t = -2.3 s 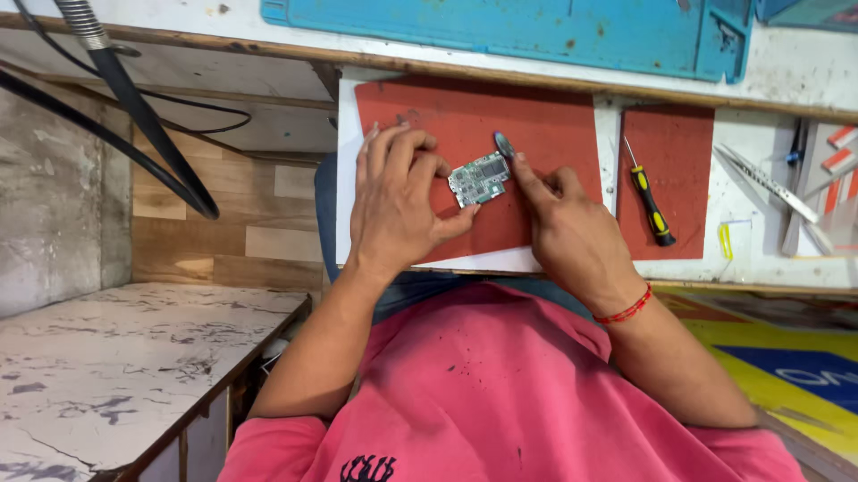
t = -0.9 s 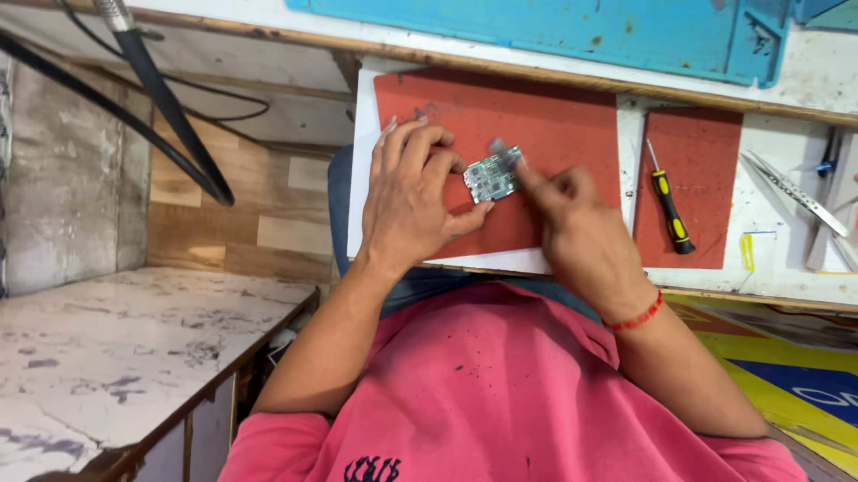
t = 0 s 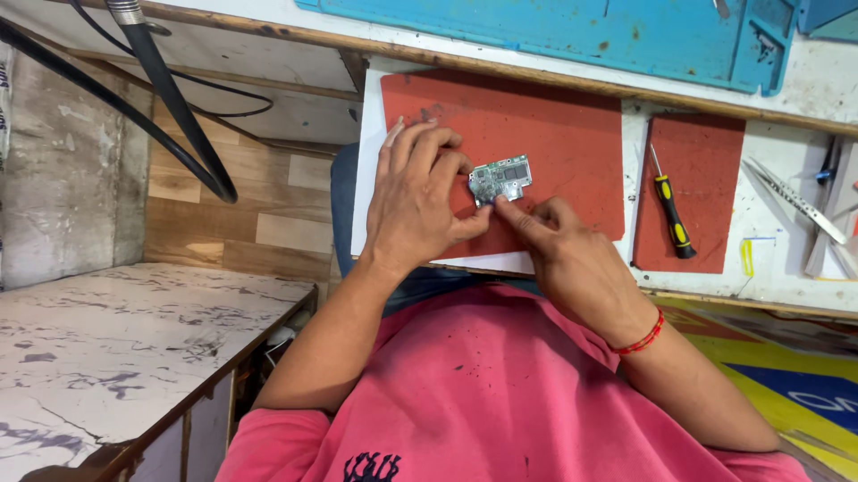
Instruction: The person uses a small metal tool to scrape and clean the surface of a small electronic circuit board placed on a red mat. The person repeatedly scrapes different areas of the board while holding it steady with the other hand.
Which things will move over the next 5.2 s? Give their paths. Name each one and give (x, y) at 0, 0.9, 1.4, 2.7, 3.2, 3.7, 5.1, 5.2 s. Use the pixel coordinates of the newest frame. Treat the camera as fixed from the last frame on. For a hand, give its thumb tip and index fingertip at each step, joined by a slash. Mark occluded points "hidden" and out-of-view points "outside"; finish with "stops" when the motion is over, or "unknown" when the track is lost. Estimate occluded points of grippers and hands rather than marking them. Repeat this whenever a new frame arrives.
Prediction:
small cleaning brush: (488, 195) (517, 156) (518, 161) (519, 158) (521, 155) (519, 155) (484, 200) (515, 155)
right hand: (540, 235)/(497, 192) (556, 215)/(531, 168) (562, 217)/(536, 173) (556, 217)/(532, 171) (562, 211)/(537, 169) (559, 213)/(535, 171) (533, 236)/(496, 197) (561, 213)/(533, 168)

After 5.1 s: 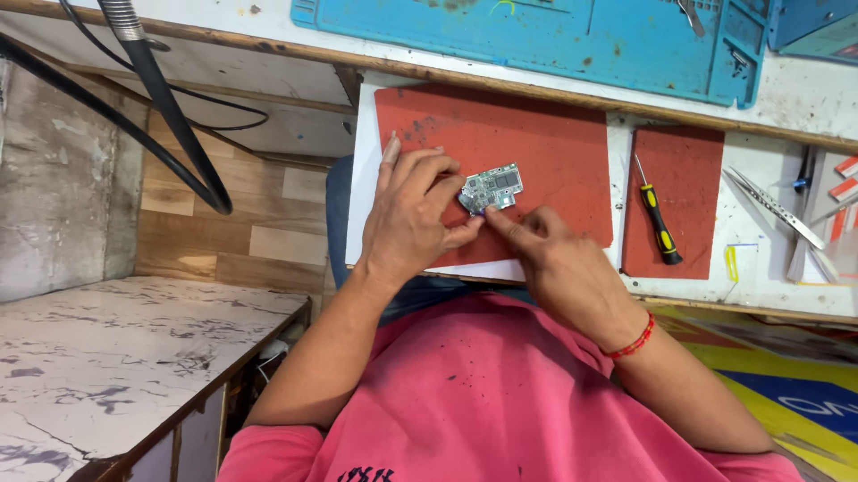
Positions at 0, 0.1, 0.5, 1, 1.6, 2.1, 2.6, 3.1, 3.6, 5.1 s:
small cleaning brush: (477, 208) (507, 163) (481, 202) (492, 199) (487, 202) (492, 201) (484, 202) (489, 202) (490, 199) (487, 206)
right hand: (526, 242)/(489, 204) (553, 220)/(524, 176) (530, 242)/(491, 201) (545, 244)/(502, 198) (542, 244)/(503, 203) (549, 241)/(506, 199) (540, 241)/(495, 200) (533, 244)/(497, 202) (542, 238)/(503, 200) (542, 244)/(500, 199)

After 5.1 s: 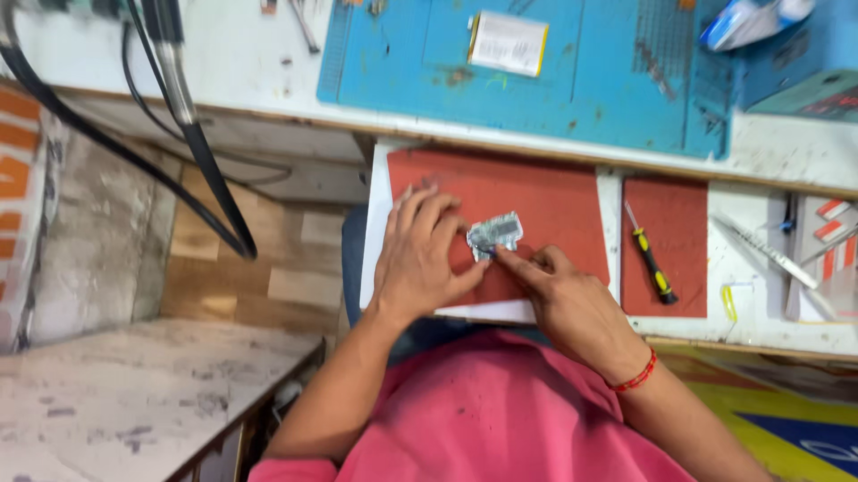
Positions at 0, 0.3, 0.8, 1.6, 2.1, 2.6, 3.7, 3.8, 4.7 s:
small cleaning brush: (487, 246) (509, 220) (514, 212) (512, 212) (508, 210) (508, 208) (481, 242) (499, 218) (485, 242)
right hand: (539, 282)/(498, 240) (554, 272)/(525, 231) (556, 261)/(530, 220) (553, 267)/(529, 224) (552, 266)/(524, 221) (548, 263)/(523, 221) (527, 283)/(495, 245) (541, 266)/(513, 226) (528, 279)/(493, 243)

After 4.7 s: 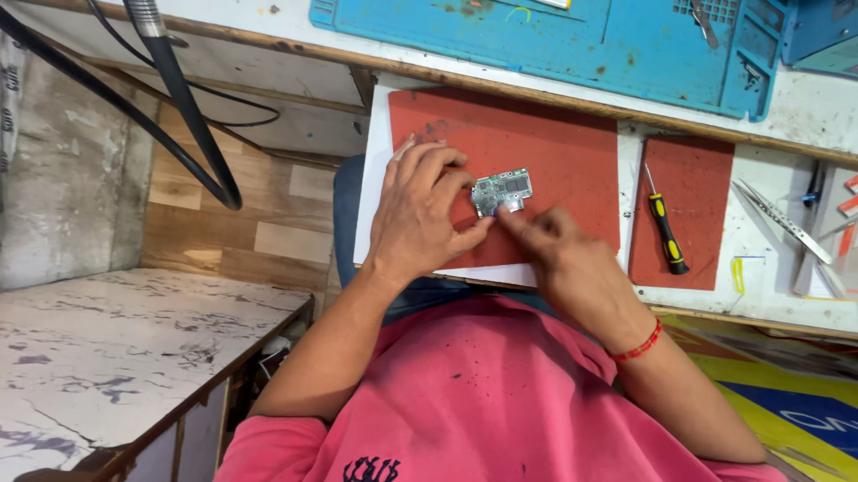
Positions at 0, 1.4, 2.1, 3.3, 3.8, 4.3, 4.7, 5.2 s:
small cleaning brush: (492, 204) (523, 161) (506, 194) (490, 201) (491, 209) (487, 209) (497, 190) (497, 205)
right hand: (535, 244)/(500, 205) (567, 225)/(542, 175) (557, 239)/(520, 195) (538, 246)/(506, 207) (537, 250)/(508, 209) (540, 246)/(500, 203) (547, 243)/(510, 196) (540, 248)/(509, 204)

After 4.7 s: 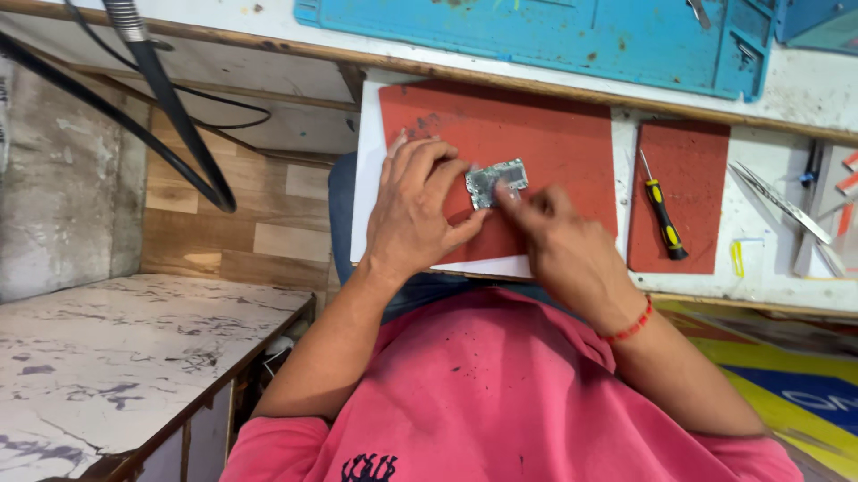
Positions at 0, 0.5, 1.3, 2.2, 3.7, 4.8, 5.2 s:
small cleaning brush: (491, 185) (491, 200) (485, 203) (507, 183) (489, 196) (511, 164) (495, 196)
right hand: (543, 237)/(503, 191) (536, 243)/(502, 198) (543, 244)/(501, 202) (558, 230)/(519, 184) (544, 244)/(506, 200) (556, 222)/(526, 175) (552, 244)/(513, 197)

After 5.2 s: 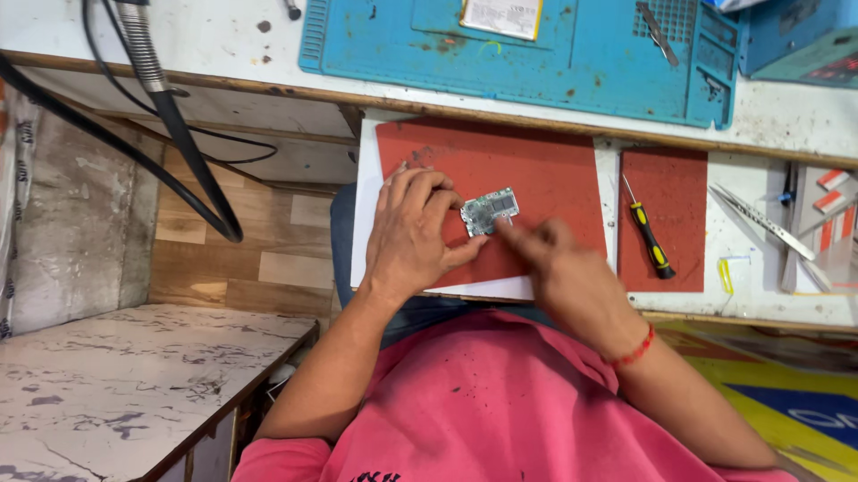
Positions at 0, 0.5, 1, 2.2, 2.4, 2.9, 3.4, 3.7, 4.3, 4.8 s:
right hand: (543, 265)/(504, 221) (538, 259)/(501, 215) (534, 271)/(499, 231) (526, 265)/(490, 225) (528, 267)/(497, 224) (520, 268)/(491, 224) (529, 265)/(490, 226) (546, 253)/(507, 205) (545, 262)/(507, 215) (537, 260)/(501, 215)

